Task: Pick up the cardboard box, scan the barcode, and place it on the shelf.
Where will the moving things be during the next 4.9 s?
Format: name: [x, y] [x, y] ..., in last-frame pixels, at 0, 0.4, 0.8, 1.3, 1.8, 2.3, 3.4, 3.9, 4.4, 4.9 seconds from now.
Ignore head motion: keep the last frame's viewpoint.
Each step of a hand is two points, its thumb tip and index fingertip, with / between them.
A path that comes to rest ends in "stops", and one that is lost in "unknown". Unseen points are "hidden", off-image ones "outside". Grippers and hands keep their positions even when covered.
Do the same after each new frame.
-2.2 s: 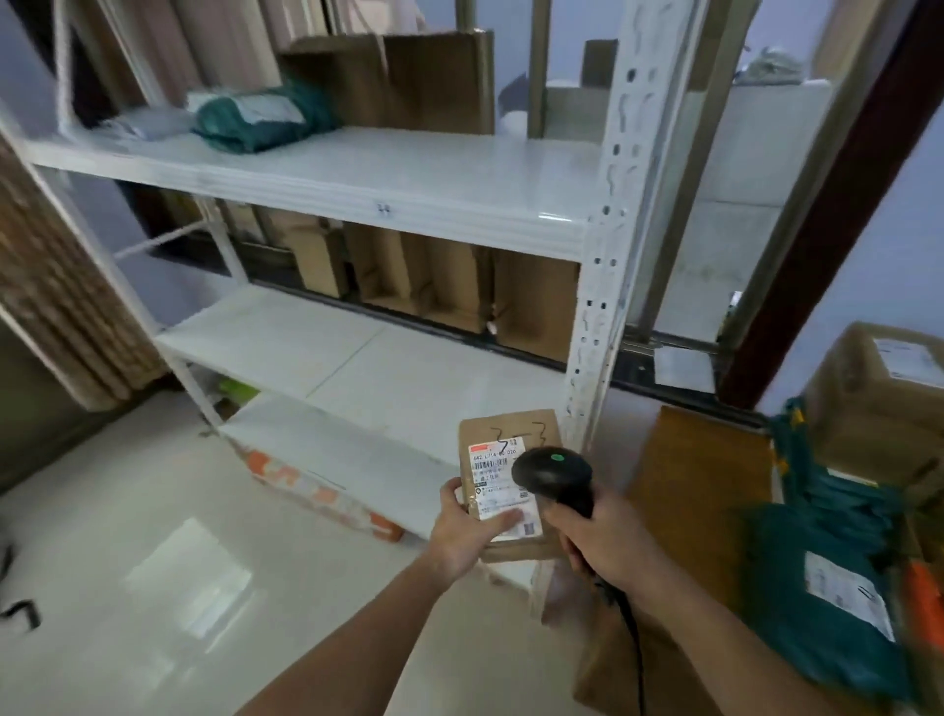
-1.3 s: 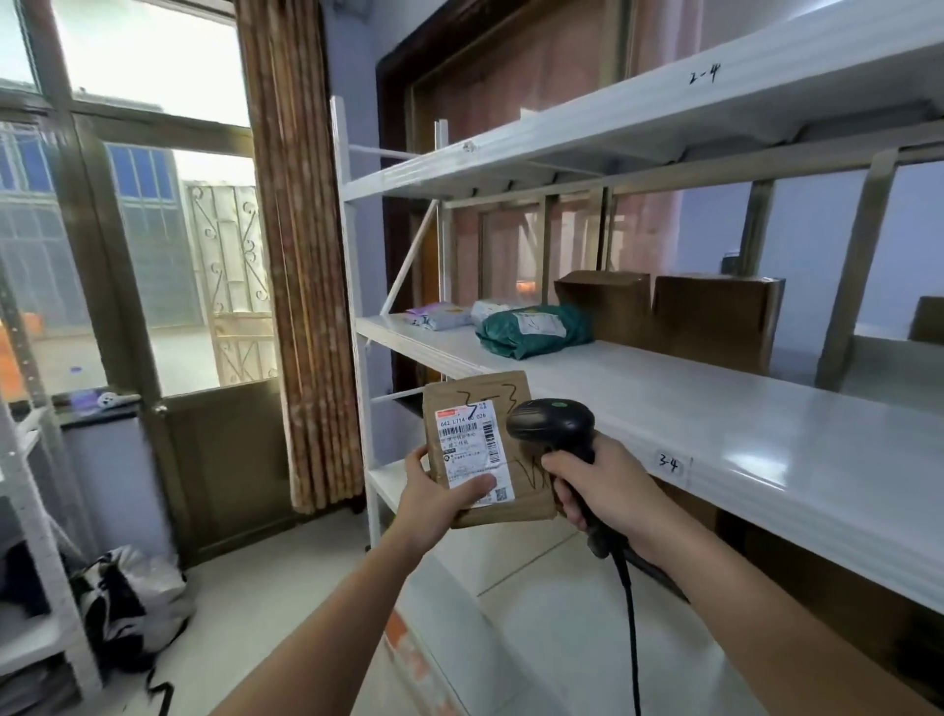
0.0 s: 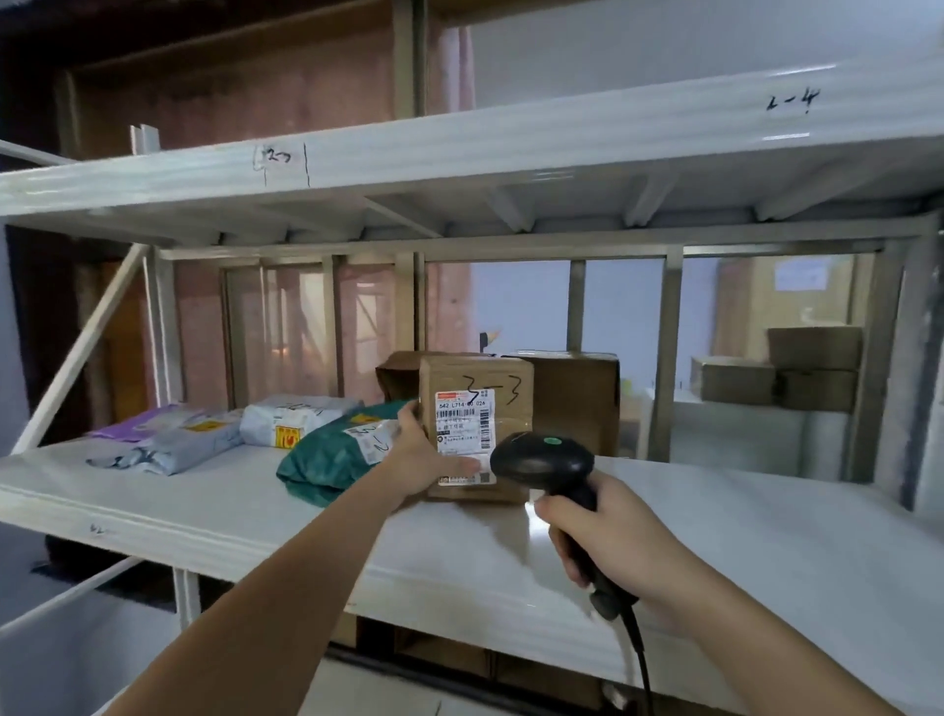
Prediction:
black handheld barcode scanner: [550, 468] [539, 443] [524, 457] [515, 471] [646, 548] hidden hidden outside outside outside
cardboard box marked 3-3: [476, 428] [481, 417] [476, 415] [470, 413] stops
left hand: [483, 474]/[416, 403] [475, 458]/[430, 392] [470, 455]/[427, 398] [452, 446]/[422, 401] [556, 453]/[545, 404] outside outside outside outside outside
right hand: [540, 503]/[553, 521] [524, 475]/[530, 493] [510, 489]/[513, 510] [499, 500]/[500, 516] [625, 591]/[632, 610] unknown

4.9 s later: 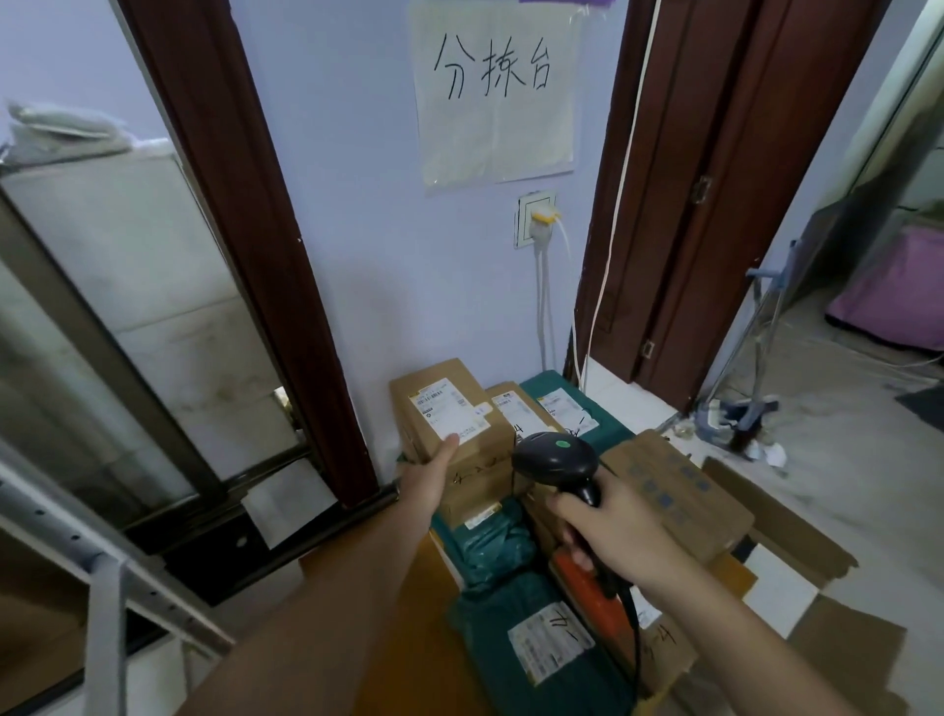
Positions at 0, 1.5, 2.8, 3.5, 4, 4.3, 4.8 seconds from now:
black handheld barcode scanner: [562, 465] [556, 504] hidden hidden hidden hidden hidden
cardboard box with white label and small sticker: [451, 418] [498, 474] outside hidden hidden hidden hidden
left hand: [455, 429]/[414, 460] [509, 546]/[445, 489] unknown
right hand: [550, 498]/[557, 499] [548, 545]/[552, 543] unknown

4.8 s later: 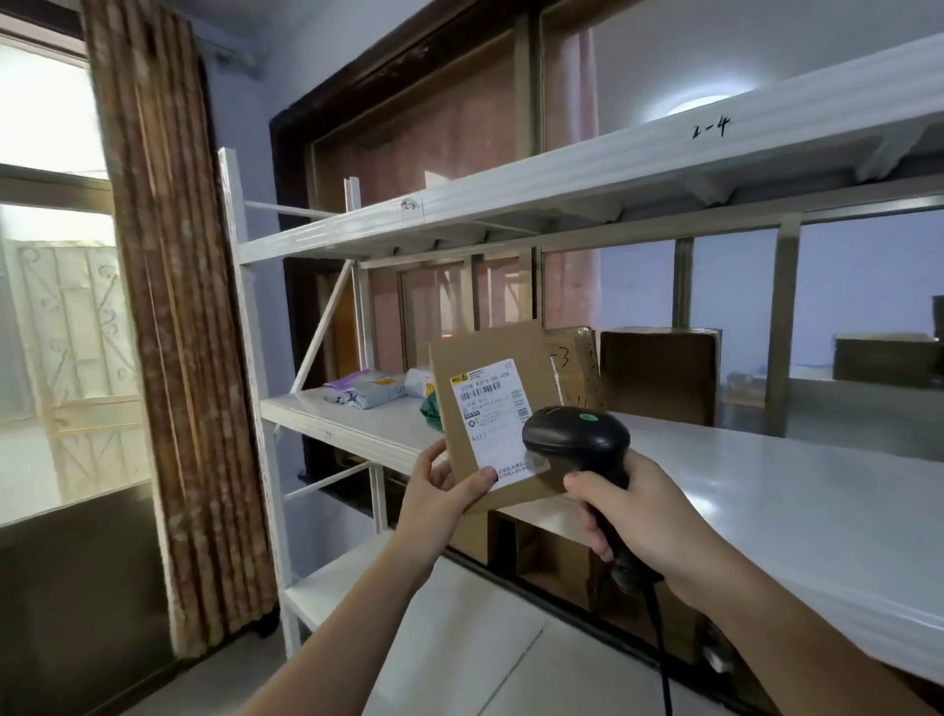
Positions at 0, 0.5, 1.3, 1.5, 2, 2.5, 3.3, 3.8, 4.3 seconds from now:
black handheld barcode scanner: [581, 443] [570, 410] [543, 420] [539, 420] [560, 416] [671, 486] hidden hidden hidden
cardboard box with white label and small sticker: [499, 415] [527, 400] [505, 379] [503, 378] [491, 373] [488, 376] hidden hidden hidden
left hand: [499, 479]/[457, 443] [521, 452]/[492, 404] [531, 419]/[489, 369] [530, 418]/[494, 369] [521, 408]/[499, 370] [718, 523]/[746, 461] unknown
right hand: [568, 478]/[568, 491] [558, 437]/[560, 449] [527, 445]/[527, 455] [525, 444]/[525, 455] [547, 439]/[548, 453] [651, 513]/[643, 530] unknown

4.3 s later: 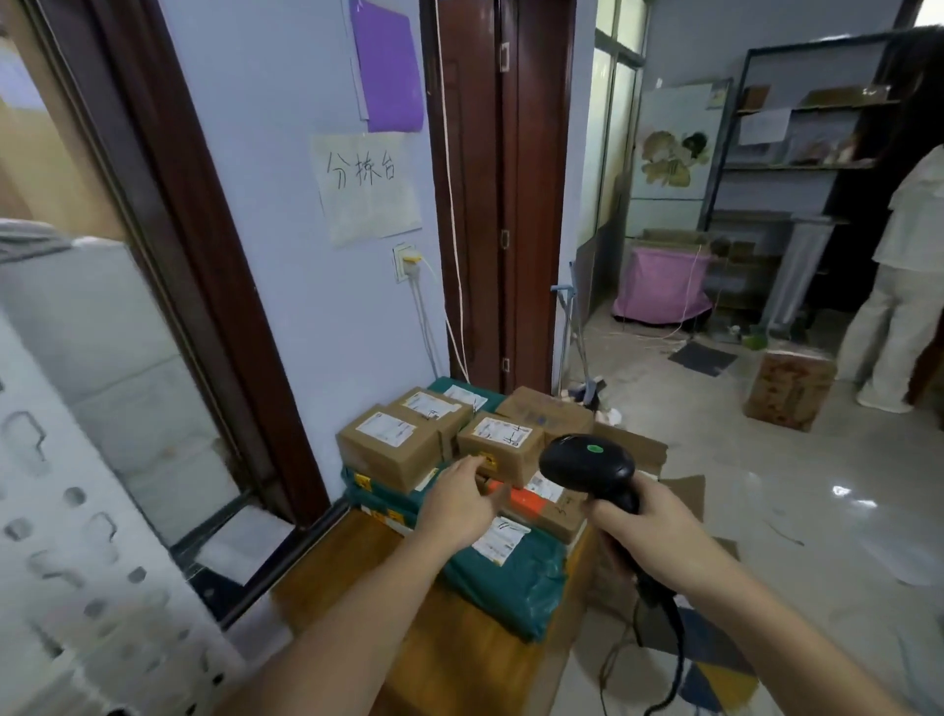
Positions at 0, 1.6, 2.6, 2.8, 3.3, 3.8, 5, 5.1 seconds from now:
black handheld barcode scanner: [593, 471] [495, 408] [489, 413] [484, 411] [485, 413] [488, 422] [483, 439] [483, 442]
cardboard box with white label: [389, 446] [403, 421] [412, 449] [415, 447] [423, 443] [425, 444] [422, 451] [421, 453]
left hand: [509, 484]/[486, 452] [411, 428]/[402, 468] [448, 464]/[425, 488] [450, 471]/[430, 485] [457, 468]/[438, 482] [459, 467]/[434, 488] [455, 483]/[420, 493] [457, 489]/[420, 495]
right hand: [582, 506]/[582, 494] [495, 423]/[497, 425] [495, 430]/[503, 431] [489, 429]/[503, 434] [491, 432]/[503, 436] [496, 438]/[501, 439] [492, 458]/[494, 455] [492, 462]/[497, 462]

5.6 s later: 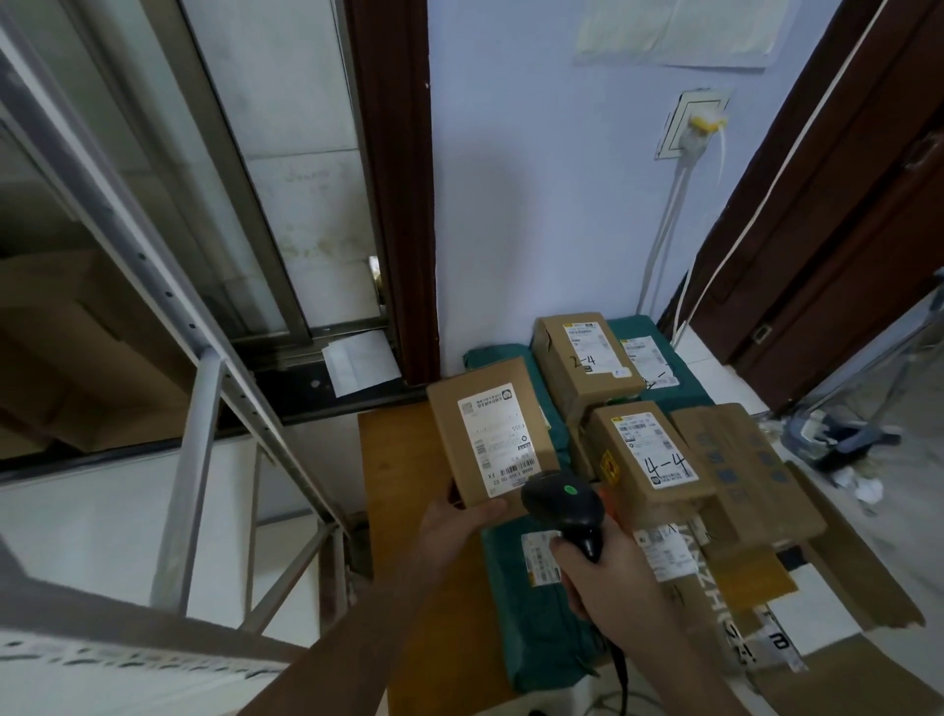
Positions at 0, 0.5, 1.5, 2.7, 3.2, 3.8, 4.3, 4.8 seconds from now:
black handheld barcode scanner: [566, 505] [592, 525] hidden hidden hidden hidden hidden hidden
cardboard box with white label: [494, 437] [464, 458] outside hidden outside outside outside outside
left hand: [507, 512]/[485, 481] [512, 548]/[466, 510] unknown
right hand: [553, 546]/[559, 541] [584, 572]/[595, 577] unknown

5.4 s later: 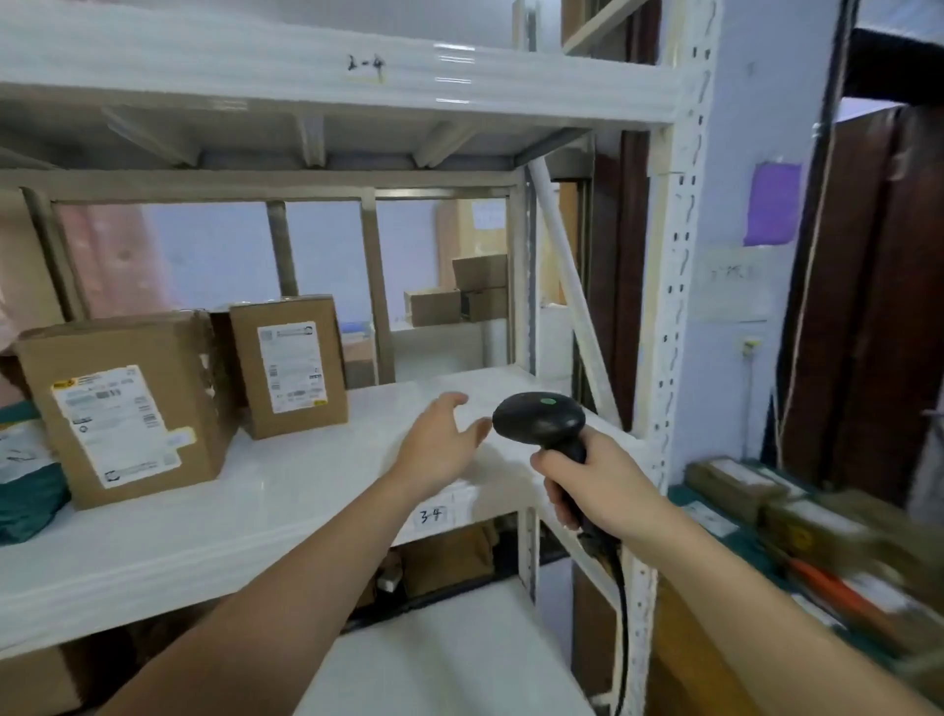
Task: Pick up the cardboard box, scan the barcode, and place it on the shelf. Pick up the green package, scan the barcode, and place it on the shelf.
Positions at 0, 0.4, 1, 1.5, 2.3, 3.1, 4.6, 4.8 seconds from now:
black handheld barcode scanner: [544, 424] [877, 477] outside outside [915, 530] [909, 544] [884, 567] [877, 565]
green plastic package with white label: [819, 616] [819, 616] [819, 616] [819, 616] [819, 616] [820, 621] [793, 633] [811, 644]
left hand: [486, 416]/[466, 391] [790, 480]/[776, 440] [911, 555]/[889, 522] [851, 537]/[828, 523] [827, 624]/[760, 641] [842, 630]/[799, 675] [770, 655]/[756, 663] [775, 658]/[758, 659]
right hand: [536, 457]/[544, 470] [859, 507]/[876, 529] outside outside [925, 551]/[926, 552] [923, 568]/[935, 570] [898, 592]/[920, 599] [891, 591]/[914, 597]

